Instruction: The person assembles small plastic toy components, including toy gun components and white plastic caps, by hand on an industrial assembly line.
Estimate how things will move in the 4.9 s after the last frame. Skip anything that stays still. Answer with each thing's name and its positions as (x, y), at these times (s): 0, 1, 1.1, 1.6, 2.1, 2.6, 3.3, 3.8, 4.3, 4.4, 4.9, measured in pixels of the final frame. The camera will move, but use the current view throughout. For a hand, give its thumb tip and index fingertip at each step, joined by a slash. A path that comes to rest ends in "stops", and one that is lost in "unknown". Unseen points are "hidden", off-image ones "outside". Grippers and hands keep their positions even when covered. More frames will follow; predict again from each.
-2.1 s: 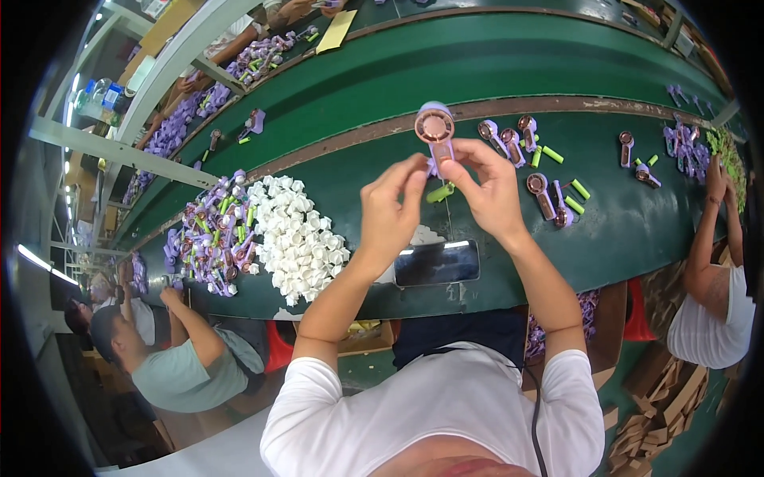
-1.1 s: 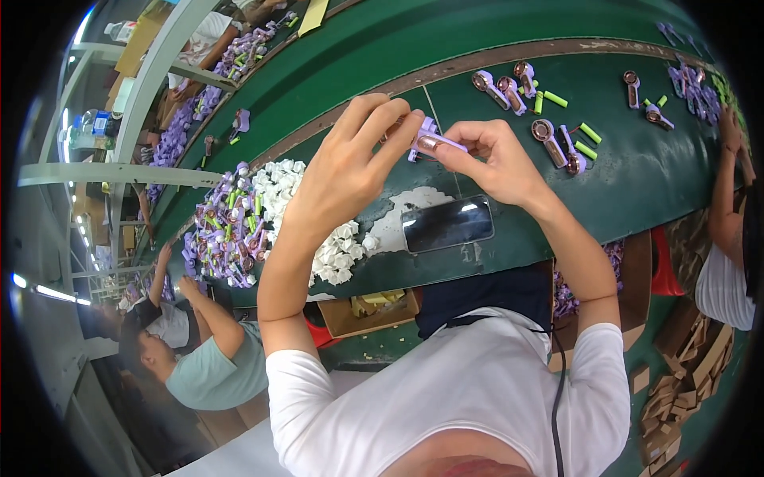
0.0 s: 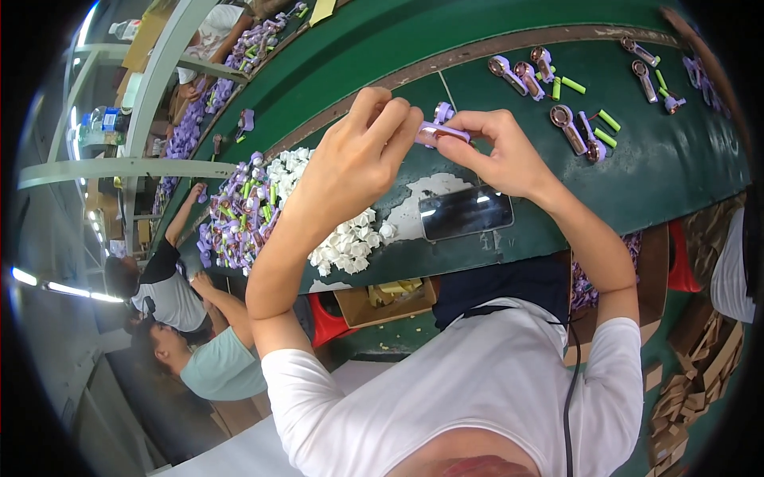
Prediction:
purple toy fan body with green battery: (437, 131) (347, 39) (352, 46) hidden hidden hidden hidden hidden hidden hidden hidden
purple toy fan body with green battery: (442, 114) (442, 114) (442, 114) (427, 100) (318, 171) (268, 189) (323, 184) (350, 176) (337, 178) (345, 178) (362, 174)
white plastic cap: hidden hidden hidden hidden hidden hidden (384, 151) (364, 172) (368, 178) (375, 178) (380, 169)
left hand: (393, 142)/(414, 114) (349, 56)/(338, 35) (362, 57)/(347, 41) (440, 106)/(430, 104) (315, 159)/(322, 148) (285, 183)/(276, 165) (348, 189)/(336, 161) (385, 184)/(365, 155) (380, 181)/(365, 157) (382, 184)/(366, 159) (387, 179)/(376, 157)
right hand: (442, 142)/(442, 141) (474, 135)/(476, 114) (476, 142)/(477, 121) (475, 135)/(475, 120) (395, 145)/(394, 137) (368, 182)/(348, 180) (395, 157)/(375, 134) (384, 180)/(366, 164) (387, 186)/(368, 166) (388, 180)/(371, 155) (389, 169)/(382, 151)

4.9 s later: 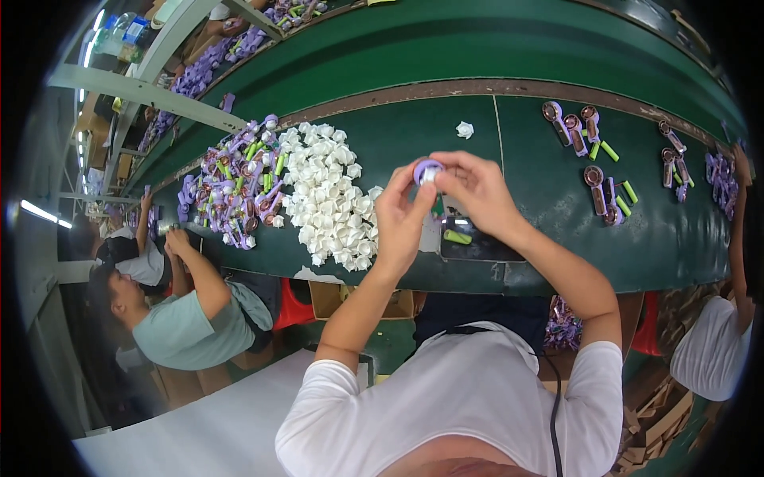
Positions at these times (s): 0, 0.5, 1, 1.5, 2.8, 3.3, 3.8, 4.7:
purple toy fan body with green battery: (427, 176) (346, 71) stops
purple toy fan body with green battery: (556, 122) (556, 122) (556, 122) (556, 122) (575, 162) (595, 174) (576, 167) (479, 86)
purple toy fan body with green battery: (575, 134) (575, 134) (575, 134) (575, 134) hidden hidden hidden (548, 177)
white plastic cap: (430, 174) (420, 36) (420, 36) hidden hidden hidden hidden hidden
white plastic cap: (464, 130) (464, 130) (507, 149) (535, 180) (607, 180) (618, 181) (590, 165) (482, 79)
left hand: (433, 186)/(424, 160) (453, 151)/(440, 132) (501, 153)/(494, 133) (543, 108)/(524, 102) (541, 163)/(543, 143) (547, 162)/(545, 158) (526, 142)/(526, 147) (539, 183)/(528, 167)
right hand: (437, 176)/(430, 156) (471, 112)/(480, 91) (502, 169)/(505, 144) (513, 186)/(521, 172) (539, 175)/(551, 161) (551, 168)/(547, 145) (539, 162)/(535, 147) (584, 157)/(588, 141)

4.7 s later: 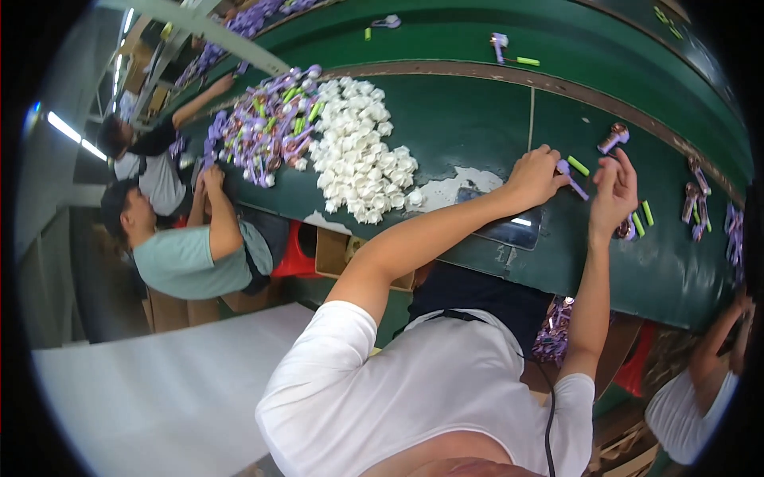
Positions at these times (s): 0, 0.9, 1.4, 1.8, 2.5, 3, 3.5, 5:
purple toy fan body with green battery: (571, 178) (394, 85) (402, 103) (441, 114) (468, 121) (467, 147) (461, 21) (461, 21)
purple toy fan body with green battery: (614, 138) (614, 138) (614, 138) (614, 138) (614, 138) (614, 138) (614, 138) (535, 94)
white plastic cap: hidden hidden (483, 151) (511, 147) (499, 130) (500, 158) (489, 28) hidden
white plastic cap: hidden hidden (481, 174) (481, 174) (481, 174) (481, 174) (481, 174) (558, 151)
left hand: (561, 180)/(553, 162) (402, 86)/(411, 71) (420, 114)/(427, 97) (469, 130)/(468, 112) (515, 143)/(509, 123) (514, 170)/(510, 148) (473, 40)/(468, 49) (540, 111)/(540, 86)
right hand: (609, 162)/(615, 149) (416, 174)/(409, 157) (477, 152)/(490, 165) (508, 155)/(520, 141) (515, 150)/(517, 125) (515, 161)/(514, 140) (485, 175)/(488, 156) (549, 162)/(559, 142)

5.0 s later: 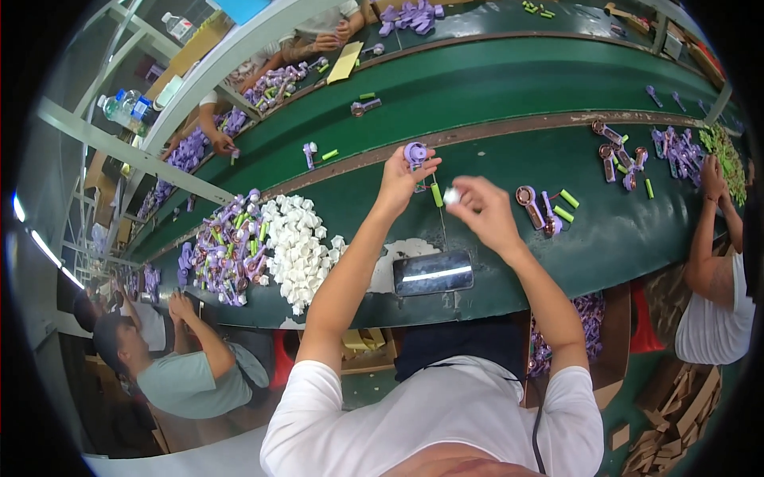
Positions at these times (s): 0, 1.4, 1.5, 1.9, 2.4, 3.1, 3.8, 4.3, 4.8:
purple toy fan body with green battery: (415, 159) (414, 148) (381, 124) (343, 92) stops
purple toy fan body with green battery: (529, 205) (529, 205) (529, 205) (512, 201) (490, 196) (445, 190) (363, 180) (356, 293) (317, 288)
purple toy fan body with green battery: (550, 216) hidden hidden (551, 218) (497, 216) (455, 227) stops
bunch of purple toy fan bodies: (618, 155) (618, 155) (618, 155) (623, 147) (518, 157) (491, 174) stops
white plastic cap: hidden hidden hidden hidden hidden hidden hidden (337, 242) (375, 218)
left hand: (432, 168)/(425, 147) (439, 136)/(439, 138) (407, 114)/(391, 124) (542, 218)/(539, 175) (499, 227)/(506, 202) (447, 194)/(440, 176) (357, 172)/(365, 164) (393, 295)/(393, 260) (359, 279)/(353, 262)
right hand: (451, 207)/(453, 187) (506, 144)/(507, 131) (553, 118)/(559, 103) (606, 133)/(607, 124) (522, 161)/(524, 154) (628, 141)/(640, 130) (502, 158)/(511, 143) (366, 242)/(346, 237) (375, 214)/(391, 217)

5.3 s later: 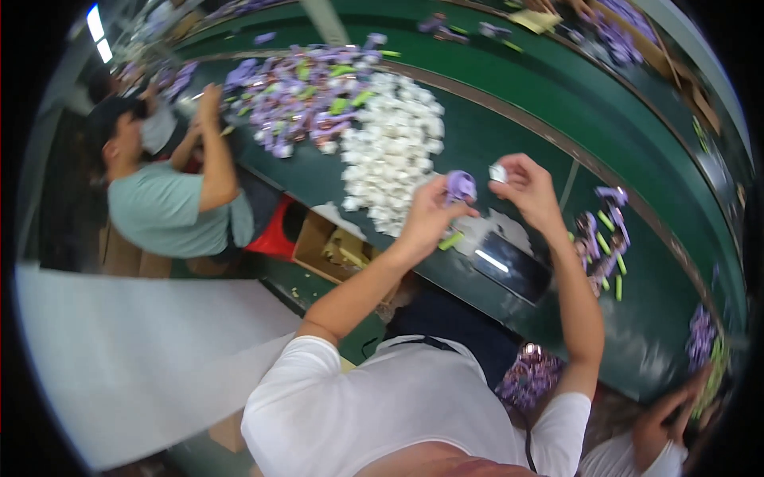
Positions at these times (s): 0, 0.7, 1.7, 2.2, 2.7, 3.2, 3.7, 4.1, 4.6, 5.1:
purple toy fan body with green battery: (460, 190) (497, 196) (525, 205) (539, 117) (524, 71) stops
purple toy fan body with green battery: (561, 251) (561, 251) (561, 251) (561, 251) (559, 256) (558, 261) (550, 240) (541, 204) (535, 178) (565, 203)
white plastic cap: (498, 173) (510, 199) (531, 209) (549, 110) (533, 66) stops
white plastic cap: hidden hidden hidden (469, 196) (481, 178) (508, 163) (581, 170) (597, 206) (591, 217) (580, 213)
left hand: (468, 208)/(470, 186) (507, 216)/(504, 197) (520, 237)/(513, 207) (536, 246)/(536, 212) (568, 232)/(564, 220) (553, 240)/(547, 225) (541, 212)/(539, 205) (543, 232)/(550, 213) (533, 177)/(528, 160) (549, 221)/(553, 203)
right hand: (492, 190)/(499, 173) (497, 213)/(511, 201) (518, 229)/(515, 198) (540, 137)/(544, 132) (482, 193)/(481, 179) (509, 170)/(508, 154) (576, 178)/(583, 160) (593, 211)/(603, 196) (586, 227)/(598, 208) (557, 227)/(571, 208)

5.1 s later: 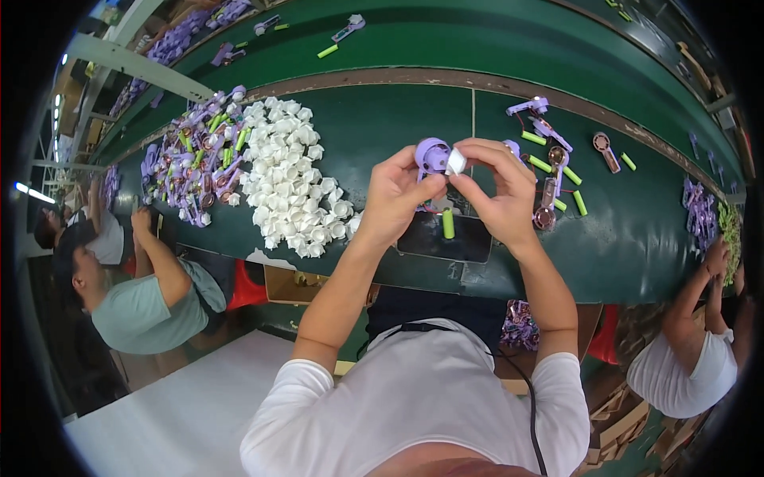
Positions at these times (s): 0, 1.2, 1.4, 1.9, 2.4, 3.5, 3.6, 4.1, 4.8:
purple toy fan body with green battery: (431, 160) (391, 196) (392, 161) (301, 106) (226, 70) stops
purple toy fan body with green battery: (510, 192) (510, 192) (510, 192) (510, 192) (510, 192) (511, 188) (511, 188) (468, 123) (444, 131)
white plastic cap: (455, 162) (405, 196) (402, 158) (308, 99) (228, 61) (228, 61) (228, 61) (228, 61) hidden
white plastic cap: hidden hidden hidden hidden hidden (449, 155) (450, 152) (484, 108) (454, 133)
left hand: (440, 180)/(441, 154) (432, 203)/(417, 174) (414, 177)/(399, 155) (364, 242)/(355, 227) (396, 229)/(388, 217) (526, 223)/(529, 201) (517, 202)/(517, 181) (473, 140)/(477, 119) (434, 131)/(454, 138)
right hand: (455, 179)/(460, 152) (431, 204)/(424, 164) (432, 149)/(432, 123) (362, 194)/(335, 181) (421, 168)/(407, 153) (458, 167)/(444, 147) (459, 160)/(442, 142) (486, 116)/(484, 97) (459, 143)/(453, 122)

